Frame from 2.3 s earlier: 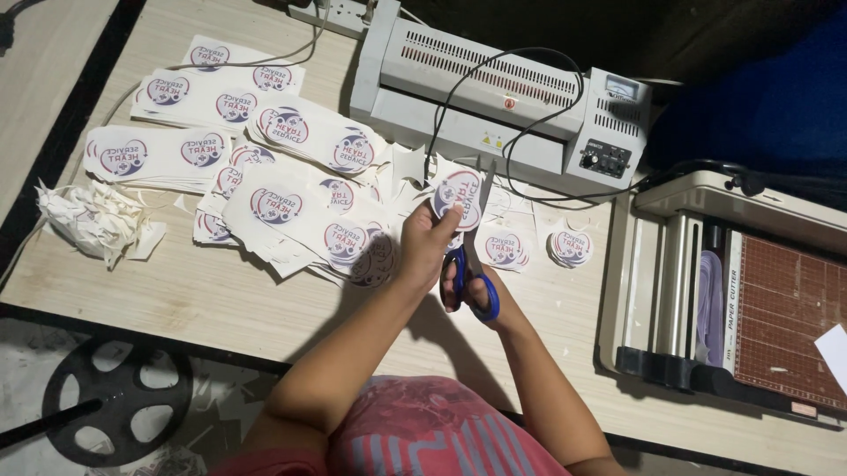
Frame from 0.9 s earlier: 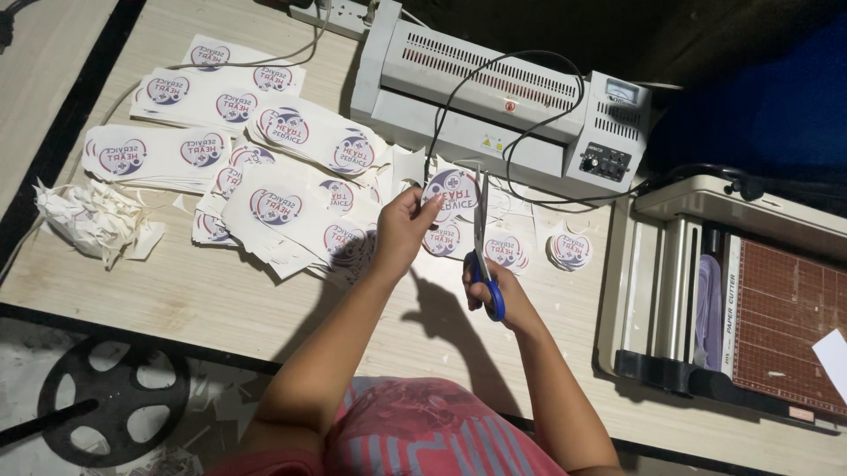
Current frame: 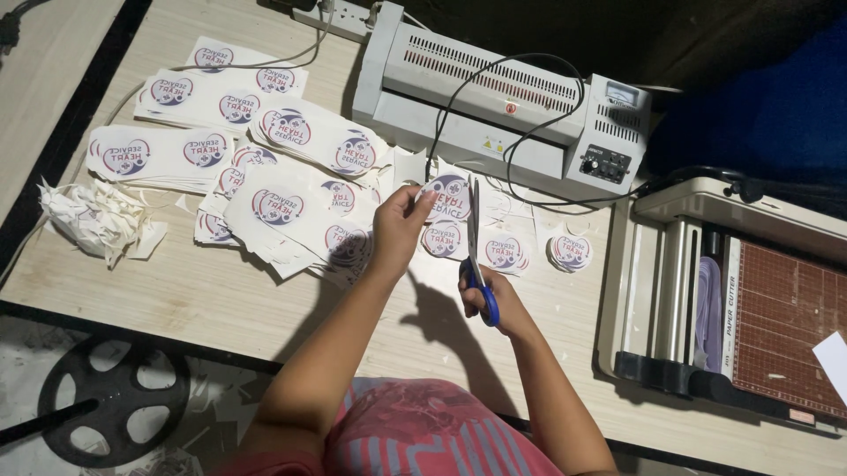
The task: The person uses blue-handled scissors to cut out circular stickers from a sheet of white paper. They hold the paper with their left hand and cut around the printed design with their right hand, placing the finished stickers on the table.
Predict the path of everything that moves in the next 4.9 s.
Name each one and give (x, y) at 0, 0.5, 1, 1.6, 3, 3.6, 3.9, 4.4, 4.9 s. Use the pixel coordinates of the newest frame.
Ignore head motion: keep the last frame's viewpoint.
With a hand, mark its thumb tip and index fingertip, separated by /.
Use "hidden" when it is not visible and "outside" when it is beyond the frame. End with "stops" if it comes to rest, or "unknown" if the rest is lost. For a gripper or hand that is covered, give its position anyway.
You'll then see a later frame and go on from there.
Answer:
blue-handled scissors: (475, 264) (471, 264) (472, 264) (476, 261) (499, 251) (604, 251) (600, 250) (574, 238) (439, 205)
round printed sticker: (447, 198) (445, 196) (446, 196) (452, 202) (464, 237) (574, 263) stops
left hand: (433, 196)/(437, 201) (448, 202)/(450, 201) (445, 201)/(448, 197) (447, 205)/(453, 203) (454, 233)/(450, 233) (565, 255)/(567, 249) (563, 258)/(569, 255) (661, 278)/(709, 300) (491, 295)/(493, 297)
right hand: (463, 293)/(463, 287) (464, 294)/(458, 288) (460, 293)/(460, 289) (461, 287)/(464, 290) (480, 278)/(483, 259) (583, 258)/(595, 260) (591, 271)/(602, 260) (564, 256)/(579, 244) (444, 232)/(453, 210)

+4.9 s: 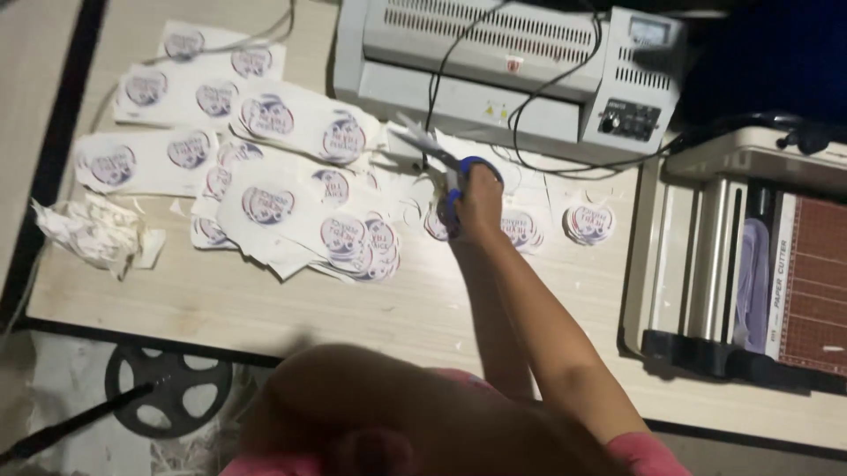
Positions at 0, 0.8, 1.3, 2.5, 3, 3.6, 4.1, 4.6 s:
blue-handled scissors: (454, 165) (511, 161) (523, 153) (539, 214) (480, 239) (480, 234) (494, 233) (495, 243)
paper piece with one round sticker: hidden (469, 212) (469, 192) (455, 151) (467, 159) (466, 160) (470, 163) (472, 166)
left hand: (493, 290)/(497, 290) (435, 195)/(436, 177) (457, 192)/(455, 193) (437, 178)/(437, 170) (455, 187)/(453, 177) (458, 186)/(458, 180) (459, 191)/(461, 192) (454, 187)/(458, 182)
right hand: (461, 195)/(468, 170) (487, 195)/(499, 187) (498, 188)/(507, 180) (510, 233)/(506, 228) (477, 282)/(449, 250) (466, 271)/(458, 260) (478, 266)/(475, 256) (490, 283)/(473, 259)

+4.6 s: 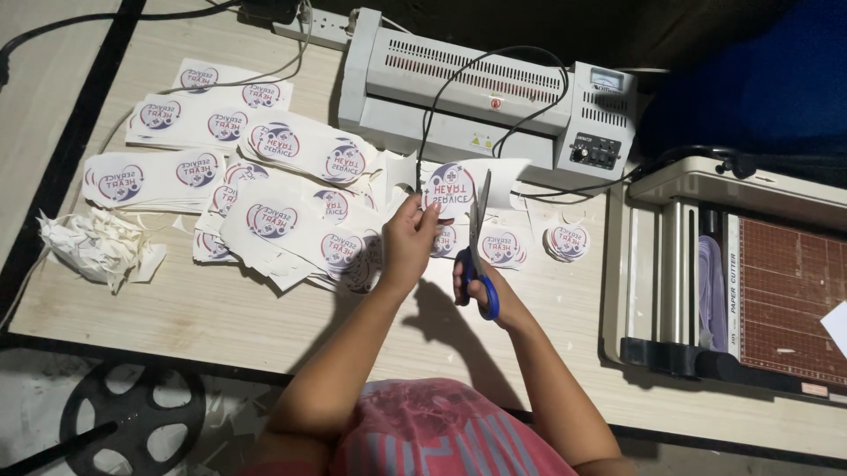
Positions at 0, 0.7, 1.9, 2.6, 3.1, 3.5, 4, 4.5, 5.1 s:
blue-handled scissors: (476, 255) (478, 252) (494, 241) (459, 245) (474, 247) (523, 211) (469, 274) (449, 284) (458, 284)
paper piece with one round sticker: (454, 189) (452, 194) (442, 203) (429, 200) (438, 202) (458, 223) (444, 205) (441, 210) (453, 223)
left hand: (439, 206)/(442, 204) (435, 208)/(440, 204) (423, 208)/(429, 209) (416, 211)/(421, 198) (423, 213)/(430, 206) (446, 231)/(446, 224) (426, 211)/(423, 216) (424, 217)/(421, 224) (437, 231)/(435, 236)
right hand: (475, 287)/(457, 273) (468, 281)/(466, 275) (489, 278)/(494, 264) (465, 278)/(448, 269) (467, 276)/(469, 274) (477, 230)/(488, 224) (460, 313)/(448, 286) (441, 326)/(430, 304) (455, 329)/(439, 308)

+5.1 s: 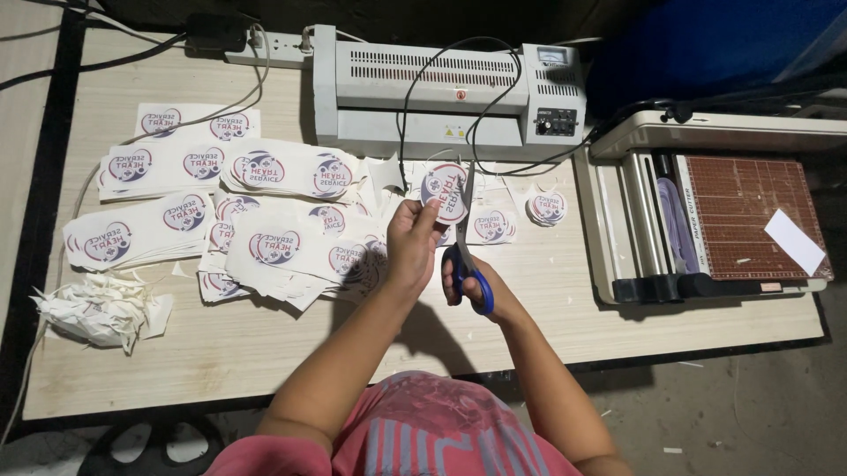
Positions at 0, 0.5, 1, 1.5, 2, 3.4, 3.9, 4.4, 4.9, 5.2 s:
blue-handled scissors: (463, 247) (469, 244) (478, 242) (481, 218) (582, 196) (439, 224) (490, 202) (499, 183) (459, 210) (453, 217)
paper piece with one round sticker: (446, 192) (459, 199) (464, 203) (448, 193) (547, 206) (535, 196) stops
printed sticker strip: hidden hidden hidden hidden hidden (444, 216) (444, 210) (454, 196) (414, 159) (428, 157)
left hand: (432, 203)/(430, 208) (449, 212)/(447, 222) (455, 215)/(454, 218) (441, 214)/(439, 214) (533, 209)/(525, 195) (429, 244)/(426, 216) (422, 214)/(418, 208) (450, 218)/(439, 204) (398, 181)/(401, 184) (414, 179)/(413, 178)
right hand: (472, 286)/(446, 275) (482, 277)/(448, 271) (490, 272)/(462, 267) (465, 240)/(469, 241) (563, 206)/(570, 205) (456, 240)/(453, 215) (469, 214)/(471, 205) (462, 196)/(468, 194) (467, 227)/(444, 222) (467, 248)/(433, 237)

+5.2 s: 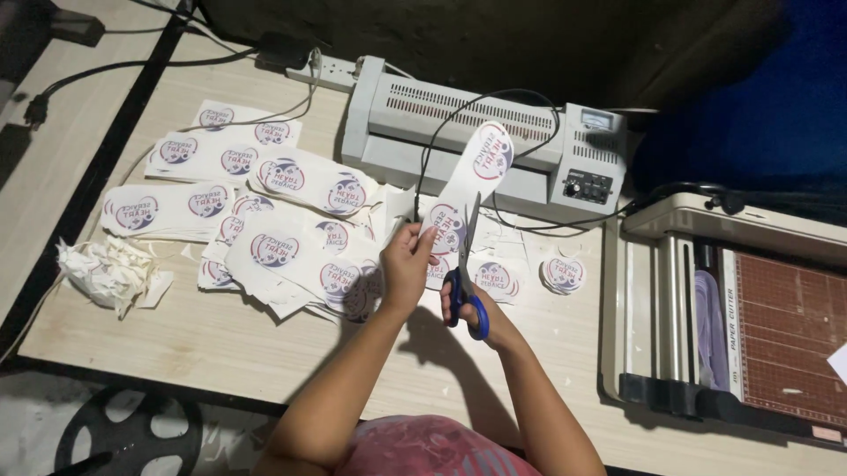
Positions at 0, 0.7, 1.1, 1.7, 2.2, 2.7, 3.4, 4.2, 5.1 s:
blue-handled scissors: (464, 275) (474, 276) (474, 276) (477, 261) (484, 239) (479, 237) (479, 235) (482, 249) (473, 256)
printed sticker strip: (453, 212) (451, 220) (446, 234) (443, 219) (446, 186) (448, 187) (450, 186) (438, 194) (444, 215)
left hand: (433, 230)/(434, 229) (431, 222)/(432, 217) (432, 228)/(434, 220) (437, 204)/(439, 193) (430, 184)/(432, 166) (436, 180)/(438, 156) (440, 183)/(440, 158) (429, 177)/(428, 166) (438, 193)/(438, 182)
right hand: (469, 310)/(443, 290) (466, 311)/(465, 300) (471, 313)/(465, 300) (471, 294)/(471, 288) (473, 265)/(479, 267) (483, 271)/(464, 261) (482, 266)/(464, 259) (485, 289)/(481, 274) (483, 293)/(470, 283)

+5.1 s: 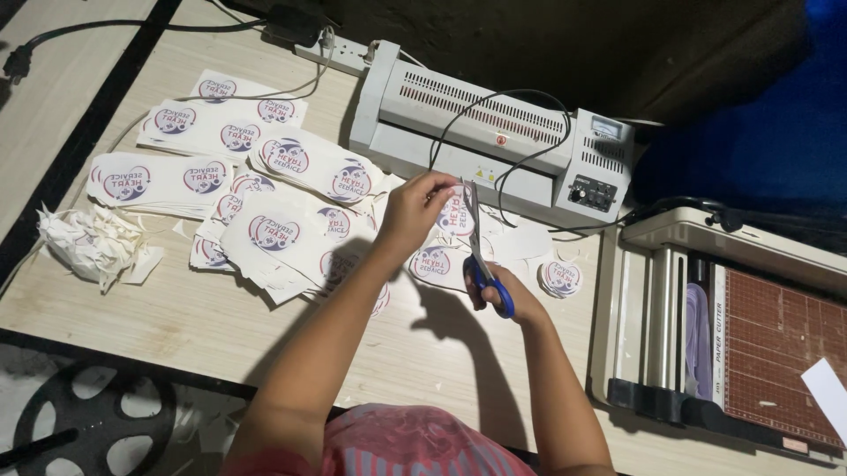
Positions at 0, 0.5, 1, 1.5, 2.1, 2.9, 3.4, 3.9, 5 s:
blue-handled scissors: (478, 258) (470, 258) (470, 258) (507, 216) (518, 219) (476, 250) (467, 253) (464, 249) (540, 259)
printed sticker strip: (454, 214) (455, 220) (449, 214) (460, 239) (467, 228) (453, 212) (446, 200) (445, 198) (507, 267)
left hand: (451, 192)/(451, 180) (451, 201)/(452, 190) (444, 208)/(446, 176) (459, 229)/(467, 189) (449, 225)/(450, 217) (451, 208)/(450, 206) (447, 198)/(448, 191) (447, 196)/(448, 189) (503, 267)/(502, 257)
right hand: (488, 295)/(470, 285) (490, 292)/(456, 293) (470, 289)/(459, 286) (473, 241)/(480, 230) (486, 233)/(495, 232) (456, 273)/(457, 261) (467, 288)/(446, 272) (459, 279)/(448, 271) (513, 266)/(520, 265)

